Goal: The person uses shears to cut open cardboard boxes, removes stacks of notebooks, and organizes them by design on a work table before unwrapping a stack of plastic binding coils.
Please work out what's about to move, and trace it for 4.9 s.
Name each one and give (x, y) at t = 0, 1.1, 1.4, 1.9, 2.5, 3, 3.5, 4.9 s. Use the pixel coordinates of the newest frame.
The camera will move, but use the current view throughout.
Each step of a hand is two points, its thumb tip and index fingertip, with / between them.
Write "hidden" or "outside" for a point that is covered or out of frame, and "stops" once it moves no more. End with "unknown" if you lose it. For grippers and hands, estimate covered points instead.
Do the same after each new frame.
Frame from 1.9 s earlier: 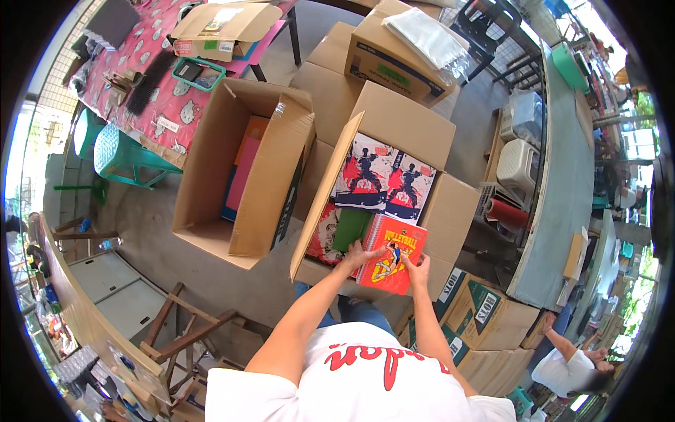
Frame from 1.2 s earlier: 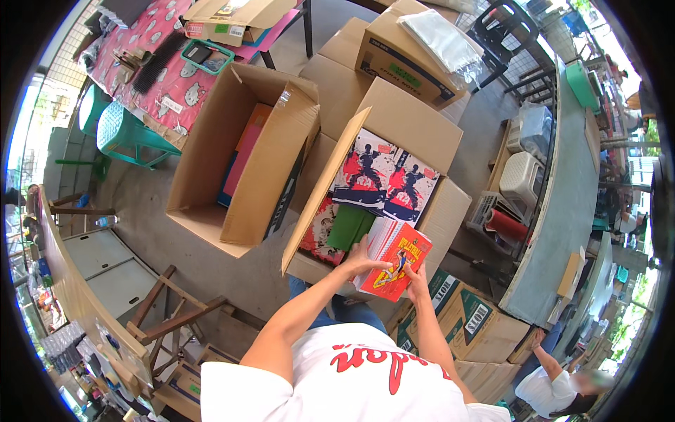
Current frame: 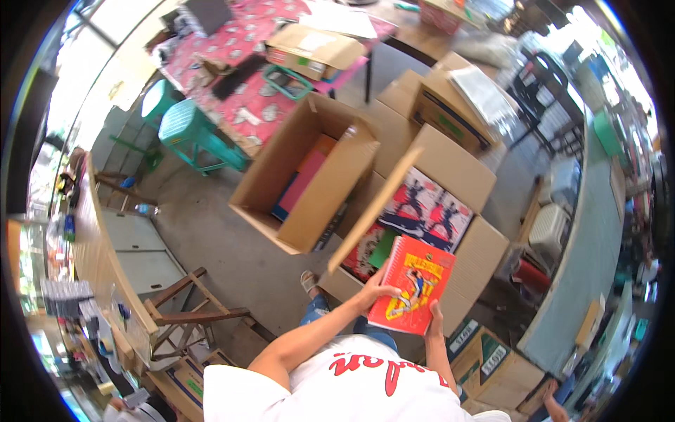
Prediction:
stack of orange volleyball notebooks: (412, 285) (123, 252) (92, 217) (73, 213) (80, 227) (73, 217) hidden hidden
left hand: (400, 294)/(400, 260) (114, 266)/(123, 256) (85, 228)/(92, 222) (67, 218)/(72, 216) (75, 231)/(80, 231) (67, 223)/(62, 231) (101, 172)/(95, 154) (327, 234)/(327, 224)
right hand: (432, 301)/(429, 288) (113, 244)/(123, 234) (86, 206)/(93, 203) (70, 206)/(77, 204) (80, 224)/(87, 218) (85, 209)/(91, 210) (140, 205)/(149, 193) (400, 281)/(388, 282)

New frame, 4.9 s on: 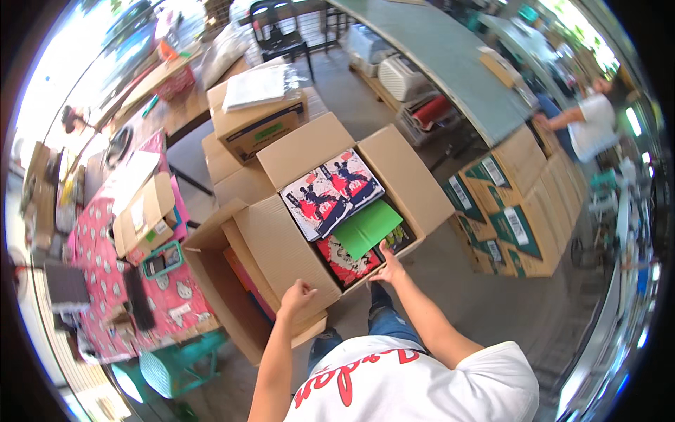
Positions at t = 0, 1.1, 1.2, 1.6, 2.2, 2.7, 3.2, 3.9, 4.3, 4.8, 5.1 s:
stack of navy, white and red martial arts notebooks: (314, 204) (315, 206) (313, 207) (313, 201) (311, 202) (339, 169) (357, 171) (364, 172) (362, 172) (353, 188) (371, 212)
left hand: (316, 292)/(307, 288) (331, 221)/(330, 224) (328, 218)/(328, 221) (323, 209)/(329, 214) (313, 208)/(307, 219) (363, 186)/(344, 192) (339, 185)/(337, 192) (367, 178)/(342, 192) (362, 176)/(340, 193) (349, 195)/(343, 192) (367, 229)/(346, 211)
right hand: (385, 241)/(382, 251) (366, 185)/(364, 200) (365, 183)/(361, 195) (367, 178)/(363, 193) (354, 199)/(358, 216) (356, 156)/(350, 157) (367, 161)/(364, 157) (374, 161)/(370, 159) (369, 160)/(366, 158) (367, 174)/(363, 184) (408, 174)/(391, 186)

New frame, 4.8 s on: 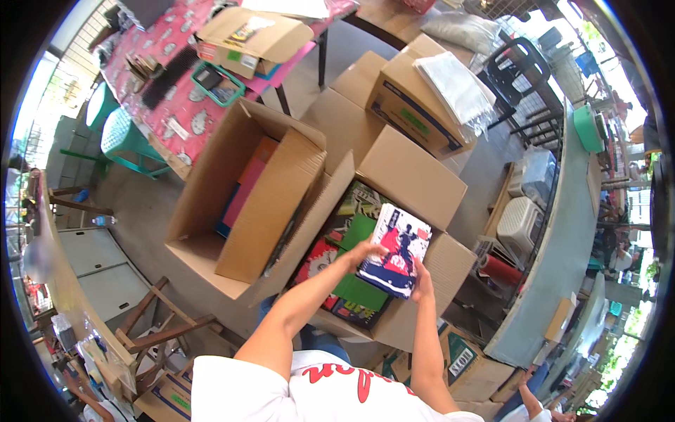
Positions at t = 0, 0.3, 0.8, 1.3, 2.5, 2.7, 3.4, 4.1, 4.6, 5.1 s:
stack of navy, white and red martial arts notebooks: (395, 250) (379, 290) (195, 319) (78, 294) (31, 256) (36, 254) hidden hidden hidden hidden
left hand: (386, 252)/(387, 239) (358, 305)/(368, 264) (170, 348)/(187, 307) (69, 315)/(72, 293) unknown
right hand: (416, 258)/(404, 255) (432, 308)/(413, 291) (220, 336)/(219, 306) (61, 290)/(67, 286) unknown

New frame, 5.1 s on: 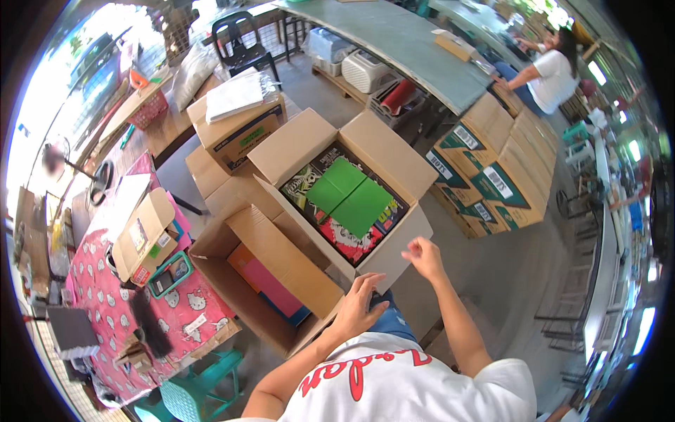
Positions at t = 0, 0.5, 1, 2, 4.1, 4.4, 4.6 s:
green divider sheet: (349, 196) (347, 202) (346, 204) (317, 219) hidden hidden hidden
left hand: (388, 306)/(386, 279) (361, 241)/(333, 233) (322, 251)/(309, 255) (323, 245)/(314, 246) (358, 239)/(337, 250) (341, 228)/(328, 239) (331, 243)/(328, 247)
right hand: (403, 255)/(412, 249) (361, 200)/(374, 184) (361, 197)/(364, 180) (321, 218)/(313, 210) (366, 229)/(343, 218) stops

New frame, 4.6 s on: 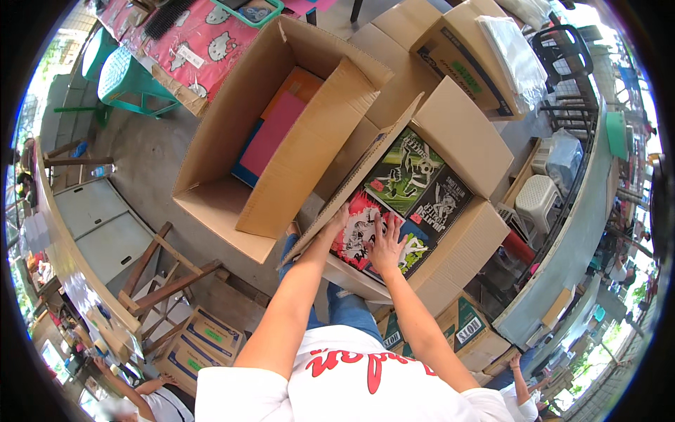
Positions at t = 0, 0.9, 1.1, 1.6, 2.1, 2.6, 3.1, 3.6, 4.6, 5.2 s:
left hand: (345, 199)/(340, 193) (353, 212)/(356, 209) (353, 215)/(358, 205) (361, 210)/(358, 202) (358, 216)/(365, 206) (357, 217)/(365, 208) (353, 208)/(355, 202) (358, 211)/(362, 202) (348, 197)/(346, 193) (348, 203)/(344, 196)

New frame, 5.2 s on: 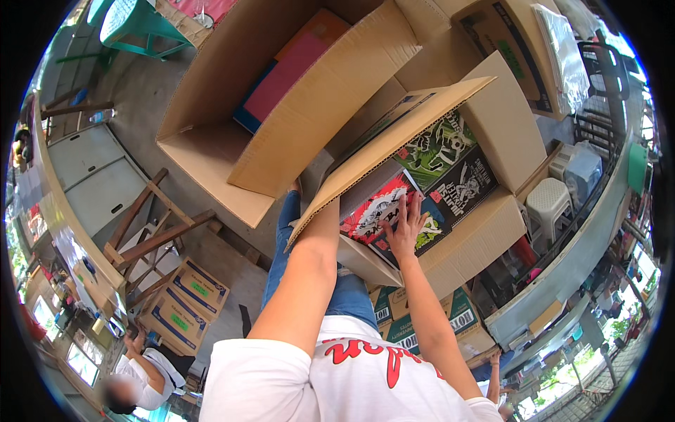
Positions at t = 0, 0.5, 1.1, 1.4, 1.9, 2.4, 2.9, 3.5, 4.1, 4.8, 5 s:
stack of red baseball notebooks: (377, 210) (376, 208) (375, 208) (378, 209) (375, 205) (378, 204) (368, 201) (366, 200) (365, 291) (460, 347) (482, 349)
left hand: (362, 166)/(358, 157) (366, 165)/(358, 156) (373, 163)/(362, 151) (378, 194)/(366, 169) (376, 205)/(375, 169) (371, 196)/(371, 189) (363, 195)/(360, 165) (365, 196)/(364, 174) (321, 280)/(351, 250) (447, 310)/(457, 265) (367, 185)/(363, 162)

